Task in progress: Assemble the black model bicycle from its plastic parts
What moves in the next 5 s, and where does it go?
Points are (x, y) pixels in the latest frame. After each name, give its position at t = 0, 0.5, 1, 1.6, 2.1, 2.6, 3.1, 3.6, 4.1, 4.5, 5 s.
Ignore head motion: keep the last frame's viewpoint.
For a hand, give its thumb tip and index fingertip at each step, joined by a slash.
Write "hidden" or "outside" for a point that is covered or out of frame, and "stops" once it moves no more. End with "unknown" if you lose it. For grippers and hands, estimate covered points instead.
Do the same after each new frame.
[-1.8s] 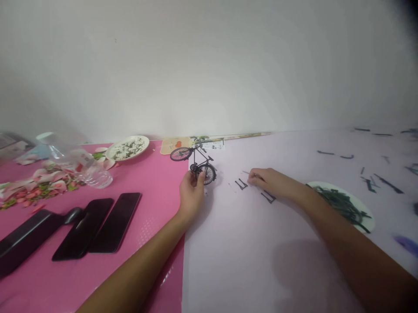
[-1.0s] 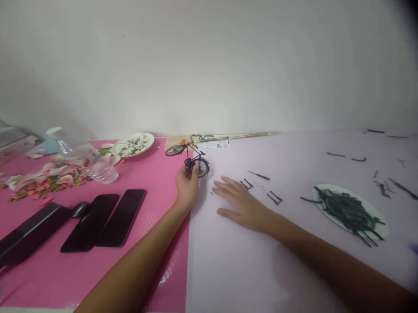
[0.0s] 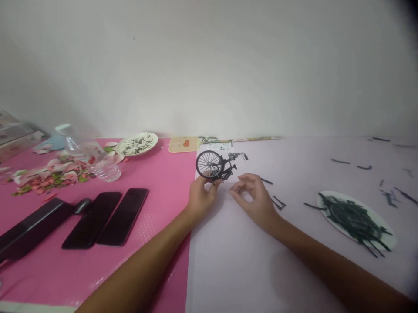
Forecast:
black model bicycle: (221, 166) (226, 173) (225, 175) (223, 172) (224, 172) (225, 172) (223, 172) (220, 171) stops
right hand: (232, 191)/(239, 179) (236, 188)/(245, 176) (238, 183)/(253, 172) (236, 186)/(247, 176) (236, 186)/(247, 176) (237, 186)/(247, 177) (235, 185)/(244, 179) (235, 187)/(241, 179) (234, 189)/(239, 181) (236, 187)/(239, 180) (237, 186)/(242, 184)

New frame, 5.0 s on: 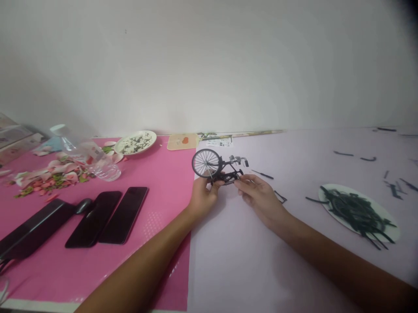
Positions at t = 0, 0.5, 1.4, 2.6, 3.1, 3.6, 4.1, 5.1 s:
right hand: (236, 181)/(242, 179) (237, 182)/(240, 178) (236, 181)/(240, 180) (235, 182)/(238, 178) (238, 181)/(243, 177) (238, 182)/(247, 172) (237, 182)/(239, 175) (238, 180)/(236, 179)

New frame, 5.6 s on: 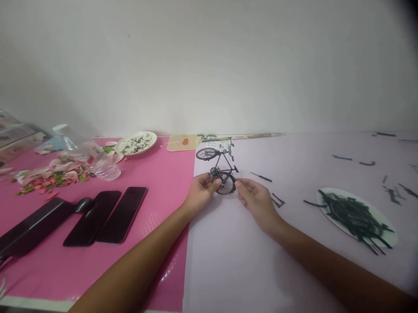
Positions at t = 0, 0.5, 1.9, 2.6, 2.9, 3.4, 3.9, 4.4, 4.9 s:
black model bicycle: (219, 165) (218, 164) (207, 162) (212, 162) (212, 162) (211, 162) (214, 162) (222, 165) (222, 165)
left hand: (223, 179)/(221, 183) (225, 180)/(220, 187) (219, 174)/(216, 179) (222, 176)/(218, 184) (222, 177)/(218, 185) (221, 176)/(218, 182) (222, 177)/(217, 187) (230, 184)/(224, 189) (230, 184)/(223, 189)
right hand: (235, 181)/(234, 182) (237, 179)/(234, 181) (226, 193)/(225, 194) (231, 190)/(230, 193) (230, 191)/(226, 192) (228, 194)/(224, 197) (233, 185)/(230, 189) (235, 184)/(234, 187) (234, 185)/(234, 188)

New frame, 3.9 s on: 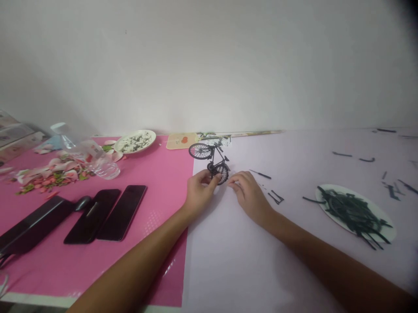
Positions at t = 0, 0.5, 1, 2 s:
black model bicycle: (212, 159) (220, 162) stops
left hand: (221, 174)/(215, 184) (229, 181)/(223, 186) stops

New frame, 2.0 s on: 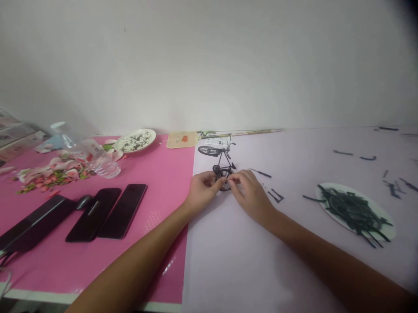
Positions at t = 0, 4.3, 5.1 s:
black model bicycle: (220, 160) (216, 158) (212, 159)

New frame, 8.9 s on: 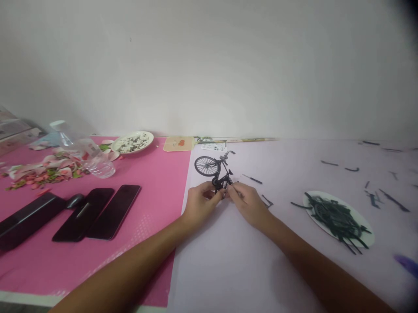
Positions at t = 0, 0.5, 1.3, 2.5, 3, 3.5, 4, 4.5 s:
right hand: (229, 186)/(228, 198) (229, 186)/(227, 198) (228, 187)/(226, 197) (228, 187)/(226, 197) (226, 191)/(228, 196) (226, 190)/(228, 195) (226, 189)/(229, 200) (227, 194)/(228, 191)

